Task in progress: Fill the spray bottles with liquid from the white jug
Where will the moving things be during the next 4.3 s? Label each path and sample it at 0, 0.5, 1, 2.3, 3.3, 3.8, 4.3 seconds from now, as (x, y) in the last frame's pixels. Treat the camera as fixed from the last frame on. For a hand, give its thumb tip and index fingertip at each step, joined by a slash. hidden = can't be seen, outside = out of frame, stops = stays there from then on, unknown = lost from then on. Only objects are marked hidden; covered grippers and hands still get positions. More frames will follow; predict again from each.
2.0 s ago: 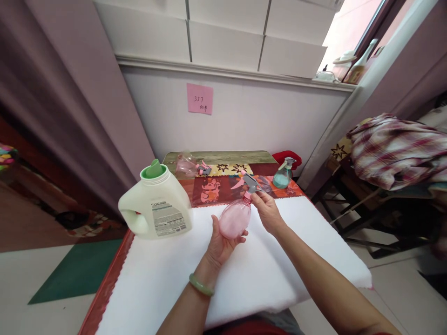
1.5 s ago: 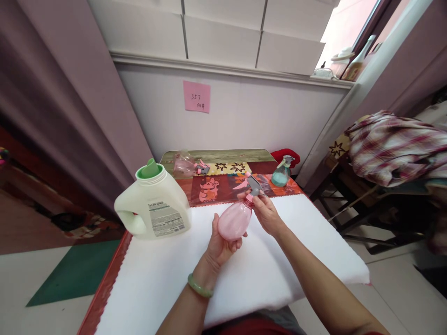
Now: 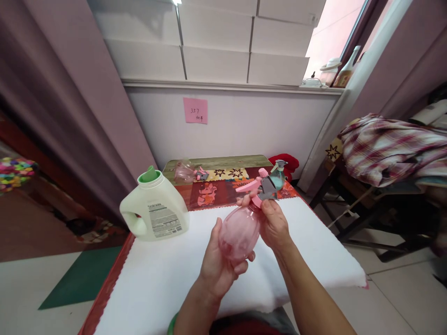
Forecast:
pink spray bottle with trigger: (241, 230) (239, 229) (247, 225) (242, 235) (265, 201) (288, 188) (288, 191)
left hand: (223, 216)/(248, 226) (250, 242)/(215, 223) (218, 218)/(242, 212) (225, 221)/(235, 221) (234, 231)/(226, 221) (220, 254)/(216, 238) (223, 256)/(220, 242)
right hand: (264, 199)/(251, 197) (263, 192)/(251, 196) (271, 201)/(263, 198) (256, 211)/(252, 219) (253, 213)/(267, 198) (278, 193)/(295, 186) unknown

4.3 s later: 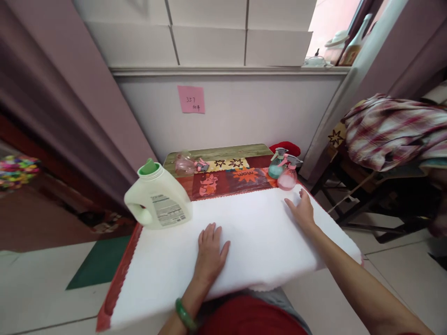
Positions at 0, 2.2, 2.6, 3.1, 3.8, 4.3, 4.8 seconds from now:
translucent pink spray bottle body: (184, 165) (180, 164) (201, 157) (266, 187) (253, 188) (212, 211) (229, 218)
gray and pink spray head: (201, 166) (197, 170) (226, 165) (284, 200) (277, 200) (234, 186) (246, 186)

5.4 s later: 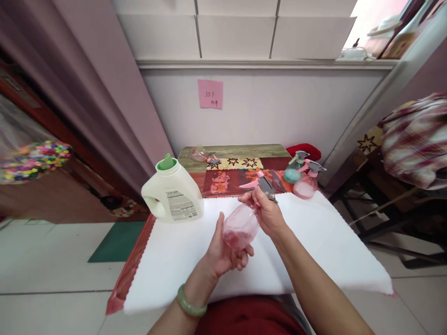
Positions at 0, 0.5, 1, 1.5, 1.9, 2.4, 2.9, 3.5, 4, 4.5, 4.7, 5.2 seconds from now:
white jug with green spout: (174, 195) (174, 195) (174, 195) (174, 195) (174, 195) (174, 195) (174, 195) (177, 194) (189, 209) (183, 213) (181, 215) (173, 208)
translucent pink spray bottle body: (241, 226) (243, 220) (220, 220) (236, 194) (244, 197) stops
gray and pink spray head: (264, 186) (268, 187) (289, 175) (286, 198) (287, 198) (289, 200) (285, 199) stops
left hand: (223, 212)/(250, 235) (246, 235)/(237, 211) (210, 220)/(226, 221) (244, 208)/(231, 193) (250, 208)/(238, 192) (194, 222)/(179, 217) (150, 214)/(138, 214) (157, 195)/(153, 193) (160, 204)/(157, 205) unknown
right hand: (257, 184)/(257, 202) (263, 181)/(260, 199) (282, 178)/(284, 180) (291, 204)/(293, 194) (294, 203)/(296, 192) (293, 204)/(297, 193) (249, 212)/(253, 193) (205, 215)/(212, 201) (200, 229)/(200, 211) (200, 229)/(198, 210) (201, 229)/(199, 210) (214, 209)/(209, 199)

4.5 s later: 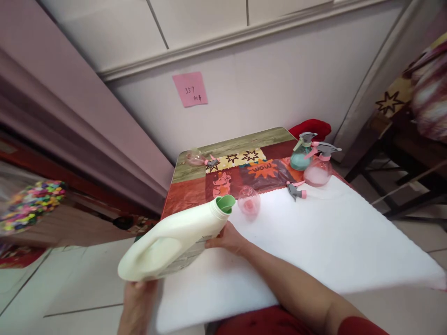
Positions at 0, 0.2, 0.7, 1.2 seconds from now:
white jug with green spout: (178, 240) (178, 240) (164, 240) (169, 227)
right hand: (203, 250)/(200, 225) (204, 250)/(201, 225) (214, 227)/(209, 213) (223, 213)/(219, 204)

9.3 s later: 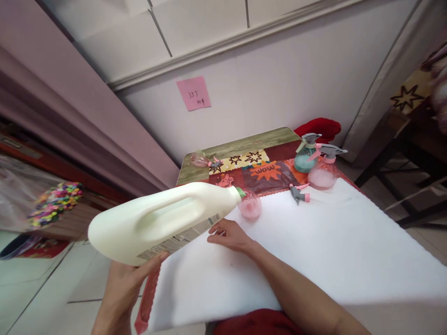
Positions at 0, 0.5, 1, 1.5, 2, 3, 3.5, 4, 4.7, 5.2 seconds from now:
right hand: (205, 241)/(207, 230) (209, 259)/(206, 239) (209, 258)/(205, 239) (210, 258)/(206, 240) (213, 228)/(215, 213) (219, 218)/(220, 216) stops

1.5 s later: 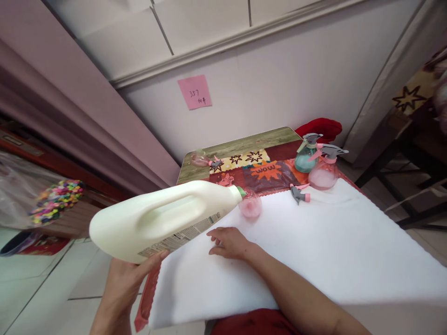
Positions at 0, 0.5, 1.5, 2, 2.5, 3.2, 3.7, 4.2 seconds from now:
right hand: (210, 256)/(206, 238) (213, 226)/(215, 212) (219, 217)/(220, 215) stops

